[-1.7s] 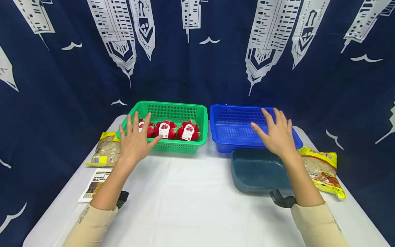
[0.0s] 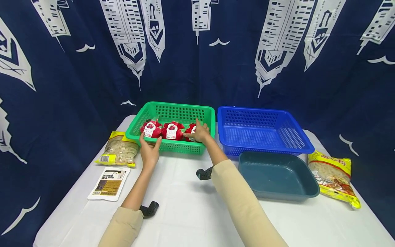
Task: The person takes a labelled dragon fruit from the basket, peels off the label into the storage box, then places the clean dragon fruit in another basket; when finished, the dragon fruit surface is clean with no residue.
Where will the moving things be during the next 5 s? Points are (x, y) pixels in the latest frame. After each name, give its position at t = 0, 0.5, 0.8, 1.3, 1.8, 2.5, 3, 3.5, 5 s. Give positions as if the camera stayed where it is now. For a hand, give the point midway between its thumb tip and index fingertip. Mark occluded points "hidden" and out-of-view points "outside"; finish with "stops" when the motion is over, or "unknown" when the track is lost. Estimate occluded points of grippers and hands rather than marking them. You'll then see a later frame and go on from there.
red dragon fruit: (193, 131) (193, 131) (193, 131) (193, 130) (200, 119) (201, 190) (201, 193) (204, 192) (194, 182)
white fruit label sticker: (193, 132) (193, 131) (194, 131) (195, 129) (203, 121) (214, 193) (213, 193) (215, 191) (205, 181)
left hand: (156, 134) (157, 135) (157, 135) (157, 135) (157, 135) (157, 135) (157, 135) (157, 136) (182, 139)
right hand: (195, 126) (194, 128) (195, 128) (195, 127) (203, 115) (202, 189) (202, 191) (212, 188) (208, 182)

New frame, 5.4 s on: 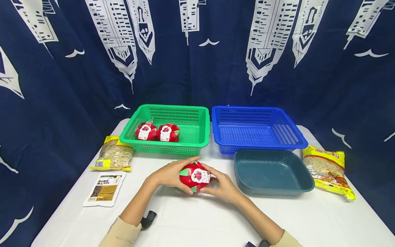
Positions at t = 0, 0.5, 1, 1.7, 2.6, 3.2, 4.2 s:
white fruit label sticker: (201, 176) (199, 176) (200, 176) (200, 177) (256, 170) (253, 174) (253, 174)
right hand: (205, 177) (212, 168) (211, 172) (213, 175) (266, 162) (259, 168) (256, 174)

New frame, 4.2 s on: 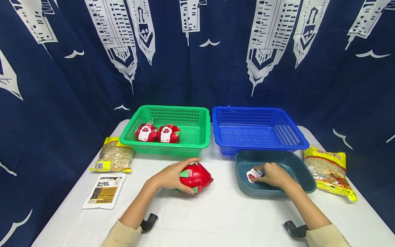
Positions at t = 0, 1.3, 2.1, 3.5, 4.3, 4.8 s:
red dragon fruit: (194, 178) (194, 178) (211, 147) (240, 131) (266, 132) (273, 132)
left hand: (201, 175) (199, 172) (209, 143) (245, 128) (273, 132) (280, 133)
right hand: (257, 175) (298, 131) (298, 137) unknown

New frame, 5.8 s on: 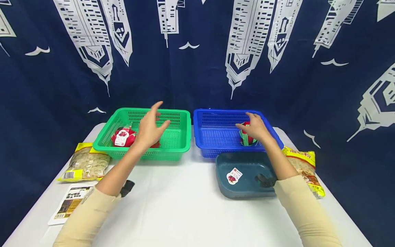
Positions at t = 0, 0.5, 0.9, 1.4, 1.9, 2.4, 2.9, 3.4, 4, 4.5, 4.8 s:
red dragon fruit: (154, 143) (154, 143) (154, 143) (144, 138) (148, 130) (168, 146) (179, 198) (175, 193) (174, 189) stops
white fruit label sticker: (145, 140) (145, 140) (145, 140) (145, 138) (151, 127) (174, 150) (186, 204) (186, 194) (186, 187) stops
left hand: (170, 112) (118, 143) (126, 146) (126, 146) (127, 146) (127, 146) (127, 146) (128, 146) (128, 146) (160, 148) (182, 176)
right hand: (246, 119) (170, 110) (144, 125) (145, 134) (152, 123) (170, 145) (181, 204) (188, 186) (193, 183) stops

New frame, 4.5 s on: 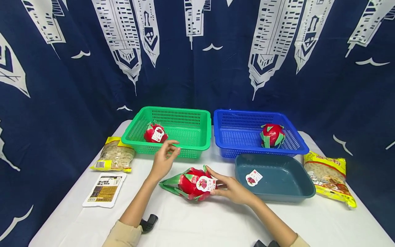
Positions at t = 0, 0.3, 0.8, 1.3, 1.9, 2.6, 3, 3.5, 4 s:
white fruit label sticker: (206, 184) (206, 184) (206, 184) (206, 183) (206, 185) (264, 161) (269, 182) (266, 179) (266, 179)
left hand: (182, 145) (203, 173) (205, 181) stops
right hand: (213, 180) (213, 180) (216, 178) (216, 181) (219, 185) (277, 159) (275, 173) (269, 177) (270, 175)

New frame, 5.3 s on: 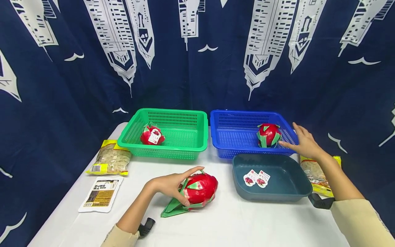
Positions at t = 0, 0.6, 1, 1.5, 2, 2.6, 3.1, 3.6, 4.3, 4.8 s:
red dragon fruit: (198, 190) (204, 180) (240, 106) (240, 122) (236, 133) stops
left hand: (201, 185) (206, 173) (241, 104) (244, 117) (241, 127) (240, 127) (236, 118) (152, 96) (144, 142) (146, 144)
right hand: (293, 133) (293, 140) stops

